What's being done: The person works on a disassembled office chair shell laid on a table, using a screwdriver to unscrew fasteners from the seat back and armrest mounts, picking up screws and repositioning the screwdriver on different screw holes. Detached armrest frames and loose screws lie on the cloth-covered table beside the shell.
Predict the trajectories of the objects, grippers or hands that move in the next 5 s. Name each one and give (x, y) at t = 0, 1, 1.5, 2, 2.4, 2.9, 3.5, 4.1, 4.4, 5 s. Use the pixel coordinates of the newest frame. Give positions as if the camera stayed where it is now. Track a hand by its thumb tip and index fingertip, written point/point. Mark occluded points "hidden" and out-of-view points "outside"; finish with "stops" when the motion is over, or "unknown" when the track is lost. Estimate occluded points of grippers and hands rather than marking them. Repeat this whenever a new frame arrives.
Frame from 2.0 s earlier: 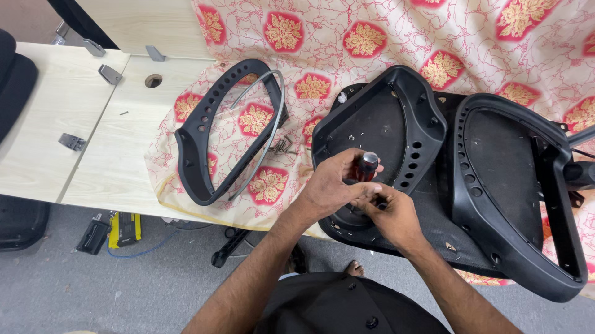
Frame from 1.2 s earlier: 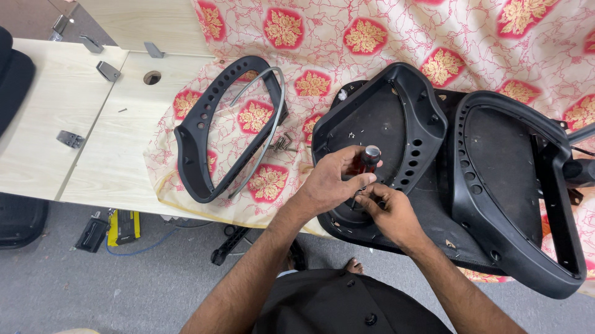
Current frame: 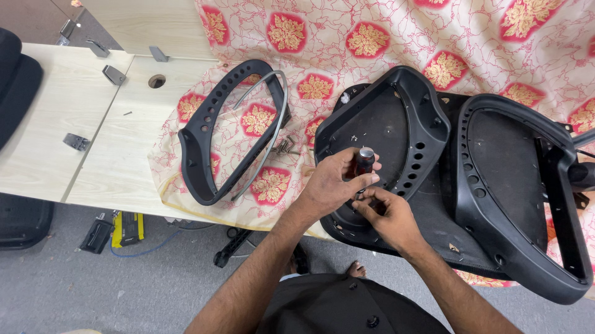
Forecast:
red and black screwdriver: (363, 171) (369, 172) (364, 172) (366, 172) (365, 172) (395, 162) (408, 181) (405, 183) (401, 180) (375, 180)
left hand: (375, 178)/(373, 159) (375, 180)/(372, 160) (372, 180)/(372, 161) (374, 184)/(369, 167) (374, 177)/(371, 156) (372, 171)/(378, 157) (340, 211)/(347, 212) (338, 213)/(348, 214) (344, 213)/(350, 215) (346, 213)/(346, 217)
right hand: (356, 207)/(356, 206) (360, 206)/(358, 206) (357, 206)/(356, 204) (361, 205)/(358, 202) (359, 204)/(355, 200) (382, 185)/(375, 182) (384, 201)/(381, 195) (379, 203)/(387, 184) (377, 197)/(382, 185) (360, 201)/(361, 188)

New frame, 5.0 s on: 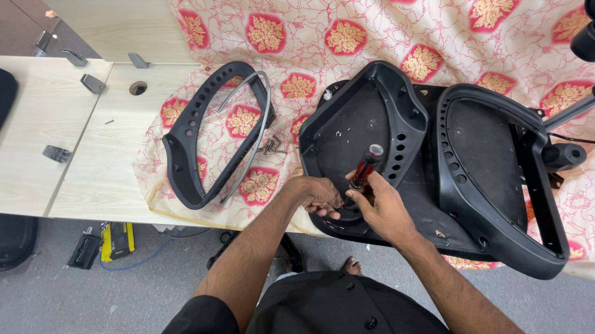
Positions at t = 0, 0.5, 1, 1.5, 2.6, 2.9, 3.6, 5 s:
red and black screwdriver: (363, 172) (357, 170) (355, 170) (357, 169) (364, 167) (373, 161) (380, 163) (371, 143)
left hand: (337, 207)/(338, 211) (340, 207)/(336, 210) (338, 206)/(336, 210) (339, 201)/(340, 204) (368, 171)/(376, 142) (351, 168)/(357, 153) (340, 206)/(341, 206) (348, 150)/(348, 154)
right hand: (350, 194)/(351, 181) (345, 196)/(344, 175) (350, 195)/(346, 174) (347, 193)/(348, 172) (351, 194)/(352, 188) (361, 185)/(360, 165) (367, 183)/(367, 165) (358, 163)/(357, 158)

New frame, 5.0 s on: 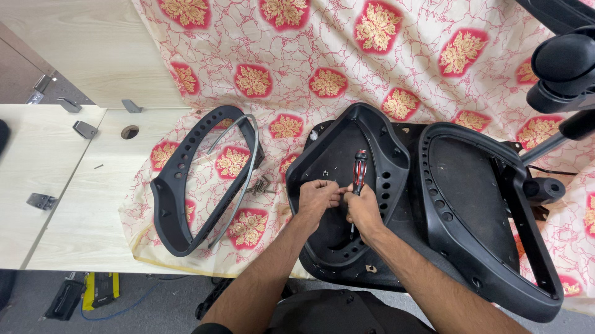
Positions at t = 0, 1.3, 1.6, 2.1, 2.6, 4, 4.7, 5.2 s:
red and black screwdriver: (358, 179) (375, 158) (373, 165) (386, 184) (405, 188) (361, 195) (351, 193) (355, 192)
small metal screw: (340, 189) (329, 182) (361, 209) hidden hidden hidden hidden hidden
left hand: (336, 186)/(337, 189) (326, 181)/(328, 180) (357, 210)/(362, 205) (333, 227)/(342, 224) (380, 236)/(361, 228) (358, 241)/(350, 233) (358, 240)/(351, 231) (359, 239)/(350, 227)
right hand: (346, 199)/(346, 194) (371, 162)/(363, 172) (364, 169)/(359, 164) (371, 192)/(373, 181) (394, 196)/(421, 165) (355, 207)/(361, 170) (346, 199)/(345, 171) (351, 189)/(345, 165)

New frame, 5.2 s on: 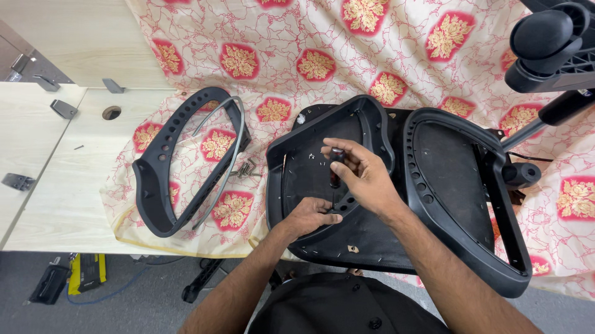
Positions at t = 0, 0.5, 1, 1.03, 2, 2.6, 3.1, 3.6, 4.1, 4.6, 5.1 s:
red and black screwdriver: (336, 170) (340, 169) (343, 167) (342, 167) (348, 162) stops
left hand: (341, 219)/(333, 209) (342, 219)/(333, 206) (336, 194)/(335, 186) (339, 192)/(337, 182) (348, 178)/(338, 164) (351, 171)/(344, 155) (351, 174)/(347, 156) (347, 180)/(347, 152) (347, 176)/(338, 158) stops
right hand: (332, 167)/(327, 143) (337, 168)/(338, 143) (346, 164)/(345, 139) (345, 164)/(343, 139) (339, 167)/(344, 145) (343, 167)/(347, 142) (343, 176)/(350, 147) (345, 176)/(346, 147) (341, 173)/(341, 147) (346, 172)/(345, 145) (347, 172)/(351, 149)

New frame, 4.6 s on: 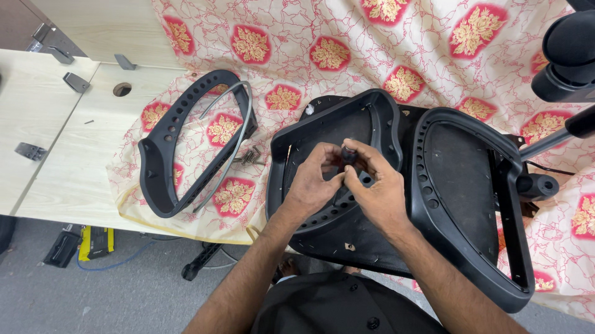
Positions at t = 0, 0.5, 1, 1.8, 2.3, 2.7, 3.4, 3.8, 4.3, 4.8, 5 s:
red and black screwdriver: (348, 161) (349, 161) (348, 163) (343, 162) stops
right hand: (346, 169)/(348, 141) (347, 169)/(354, 146) (344, 171)/(348, 147) (341, 174)/(345, 147) (339, 172)/(346, 144) (342, 166)/(339, 137) (334, 164)/(337, 138) (334, 166)/(337, 138) (337, 161)/(339, 136) (334, 164)/(335, 140) (332, 164)/(334, 139)

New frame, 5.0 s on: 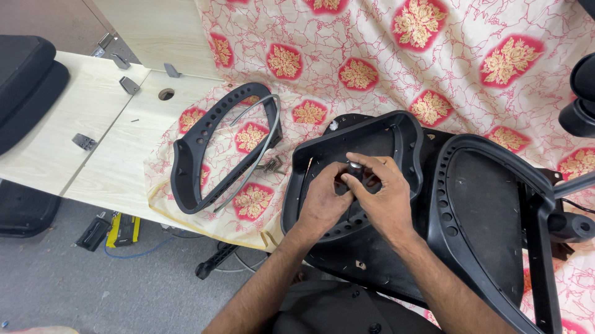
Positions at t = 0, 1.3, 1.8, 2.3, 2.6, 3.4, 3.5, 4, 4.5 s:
right hand: (346, 180)/(351, 156) (355, 183)/(361, 158) (353, 184)/(357, 160) (351, 183)/(356, 158) (358, 180)/(362, 153) (346, 182)/(351, 160) (351, 180)/(353, 159) (347, 182)/(352, 159) (351, 181)/(359, 157)

